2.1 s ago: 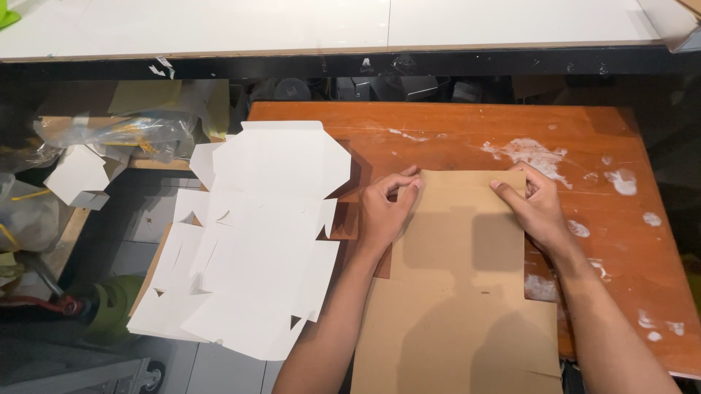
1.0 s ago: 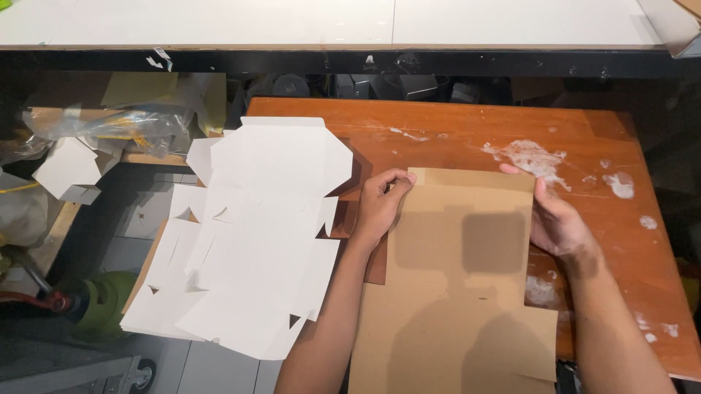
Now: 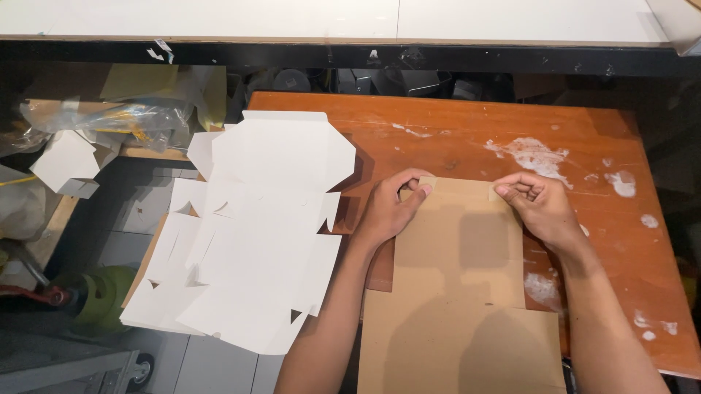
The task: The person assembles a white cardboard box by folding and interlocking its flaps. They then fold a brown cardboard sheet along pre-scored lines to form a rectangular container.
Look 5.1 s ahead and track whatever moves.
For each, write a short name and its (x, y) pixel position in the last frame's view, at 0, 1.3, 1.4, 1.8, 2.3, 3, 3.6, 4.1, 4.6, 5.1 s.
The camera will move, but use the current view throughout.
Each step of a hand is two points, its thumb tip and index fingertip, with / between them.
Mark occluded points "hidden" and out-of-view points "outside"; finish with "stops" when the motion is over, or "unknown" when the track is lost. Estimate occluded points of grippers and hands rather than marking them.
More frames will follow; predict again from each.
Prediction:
brown cardboard sheet: (459, 300) (467, 296) (467, 296) (467, 295) (455, 288) (457, 277) (457, 296) (459, 303) (464, 296) (464, 289)
left hand: (426, 187)/(431, 181) (420, 192)/(428, 191) (420, 192)/(428, 192) (420, 187)/(426, 197) (420, 177)/(430, 179) (421, 187)/(432, 157) (434, 202)/(440, 198) (447, 211)/(448, 214) (440, 202)/(436, 194) (438, 195)/(431, 194)
right hand: (497, 187)/(493, 187) (491, 179)/(496, 191) (495, 178)/(497, 191) (498, 174)/(496, 186) (494, 177)/(490, 181) (500, 188)/(492, 172) (476, 204)/(474, 195) (459, 210)/(467, 213) (482, 196)/(487, 203) (498, 191)/(496, 193)

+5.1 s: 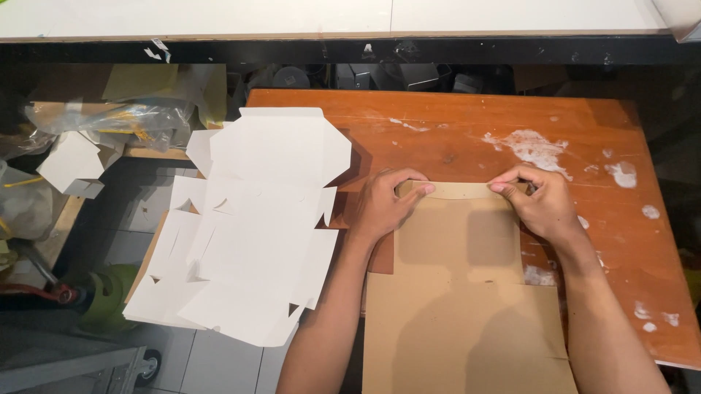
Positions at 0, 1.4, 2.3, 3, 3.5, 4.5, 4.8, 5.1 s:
brown cardboard sheet: (460, 281) (457, 284) (459, 270) (464, 277) (465, 276) (456, 253) (449, 256) (450, 242)
left hand: (432, 187)/(425, 187) (422, 181)/(422, 175) (430, 185)/(416, 160) (420, 186)/(433, 166) (437, 204)/(439, 169) (413, 173)/(388, 190) (410, 170)/(389, 188) (402, 163)/(397, 176)
right hand: (494, 183)/(492, 185) (489, 171)/(486, 161) (498, 173)/(503, 155) (486, 173)/(500, 170) (483, 175)/(502, 170) (522, 170)/(490, 176) (503, 174)/(476, 175) (503, 169)/(504, 179)

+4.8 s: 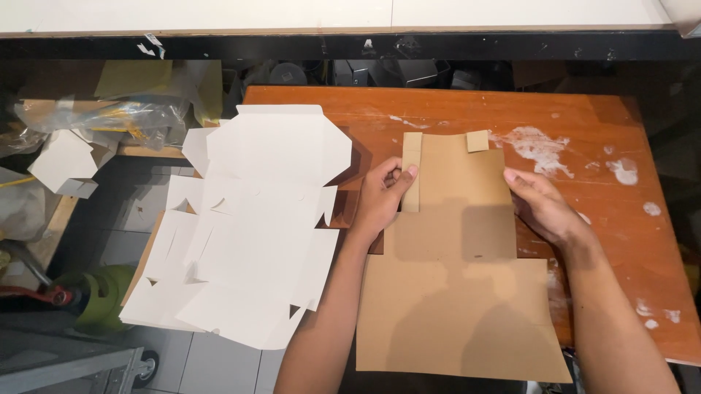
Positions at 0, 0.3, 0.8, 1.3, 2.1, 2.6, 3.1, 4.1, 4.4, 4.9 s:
brown cardboard sheet: (452, 255) (453, 241) (448, 232) (451, 232) (482, 229) (483, 224) (482, 223) (453, 251) stops
left hand: (412, 168)/(391, 186) (404, 160)/(399, 174) (396, 156)/(396, 167) (400, 160)/(401, 161) (414, 169)/(410, 177) (411, 167)/(407, 176) (408, 166)/(407, 175) (411, 166)/(392, 182) (412, 168)/(394, 183) (409, 168)/(411, 175)
right hand: (507, 172)/(478, 173) (507, 166)/(507, 176) (484, 184)/(495, 189) (489, 188)/(502, 185) (498, 170)/(500, 161) (500, 166)/(503, 152) (506, 161)/(503, 155) (517, 188)/(490, 172) (512, 183)/(486, 164) (482, 170)/(475, 160)

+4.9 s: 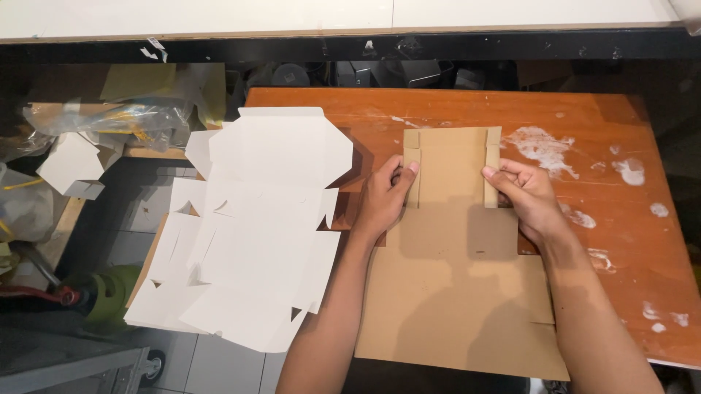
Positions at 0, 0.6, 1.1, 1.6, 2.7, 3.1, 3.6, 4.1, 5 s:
brown cardboard sheet: (453, 250) (452, 254) (452, 252) (467, 236) (474, 214) (482, 223) (485, 231) (483, 241) (475, 263)
left hand: (410, 170)/(413, 177) (409, 165)/(409, 184) (404, 159)/(396, 178) (421, 182)/(416, 198) (428, 162)/(437, 159) (439, 153)/(458, 153) (459, 180)/(465, 163) (459, 178)/(464, 178) (463, 192)/(459, 204)
right hand: (484, 172)/(477, 162) (495, 167)/(486, 171) (490, 183)/(510, 201) (511, 172)/(497, 184) (504, 168)/(495, 155) (508, 172)/(495, 160) (515, 164)/(496, 150) (494, 185)/(490, 181) (482, 194)/(477, 201)

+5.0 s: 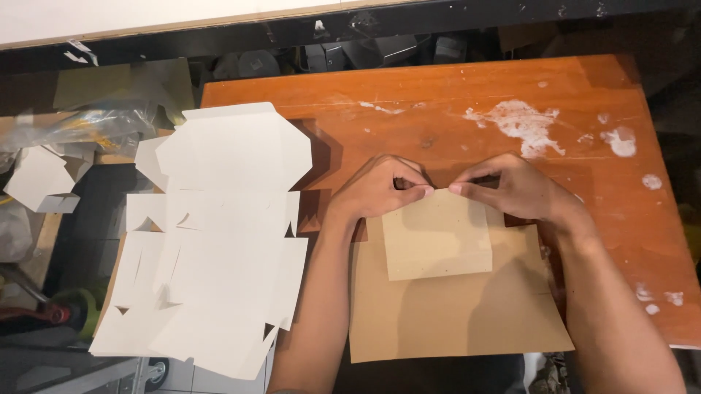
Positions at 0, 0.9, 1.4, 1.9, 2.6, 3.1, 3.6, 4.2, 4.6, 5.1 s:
brown cardboard sheet: (449, 266) (448, 253) (448, 253) (445, 254) (445, 271) (444, 265) (453, 233) (446, 229) (447, 215) (447, 214)
left hand: (431, 189)/(428, 202) (419, 184)/(375, 188) (414, 179)/(361, 179) (414, 175)/(377, 189) (417, 195)/(416, 206) (423, 184)/(430, 192) (377, 163)/(420, 148) (406, 159)/(401, 163) (389, 138)/(370, 164) (399, 159)/(411, 144)
right hand: (453, 188)/(449, 195) (467, 177)/(458, 184) (470, 173)/(463, 187) (465, 173)/(482, 195) (447, 196)/(438, 197) (455, 191)/(448, 197) (479, 161)/(470, 165) (496, 149)/(488, 155) (484, 149)/(497, 168) (483, 149)/(485, 160)

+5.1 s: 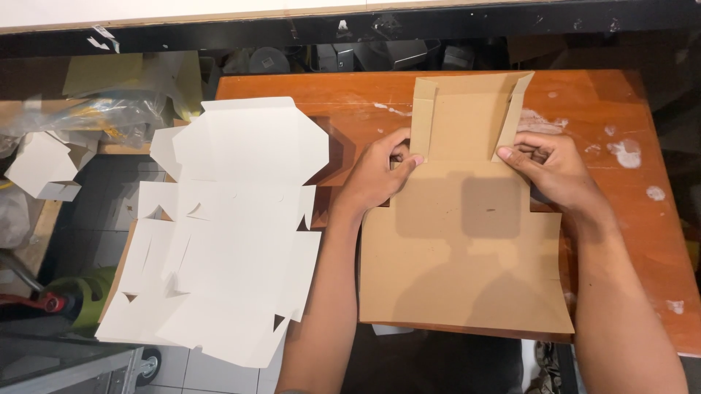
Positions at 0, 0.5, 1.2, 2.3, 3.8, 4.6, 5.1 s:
brown cardboard sheet: (461, 213) (460, 213) (462, 227) (455, 257) (457, 195) (461, 193) (471, 209)
left hand: (417, 157)/(429, 144) (419, 166)/(390, 170) (405, 165)/(443, 151) (428, 184)/(432, 191) (408, 141)/(387, 156) (398, 159)/(397, 153) (420, 165)/(432, 150)
right hand: (499, 152)/(499, 163) (490, 160)/(534, 172) (493, 168)/(475, 152) (467, 185)/(460, 191) (506, 166)/(510, 162) (518, 176)/(530, 191) (496, 158)/(511, 167)

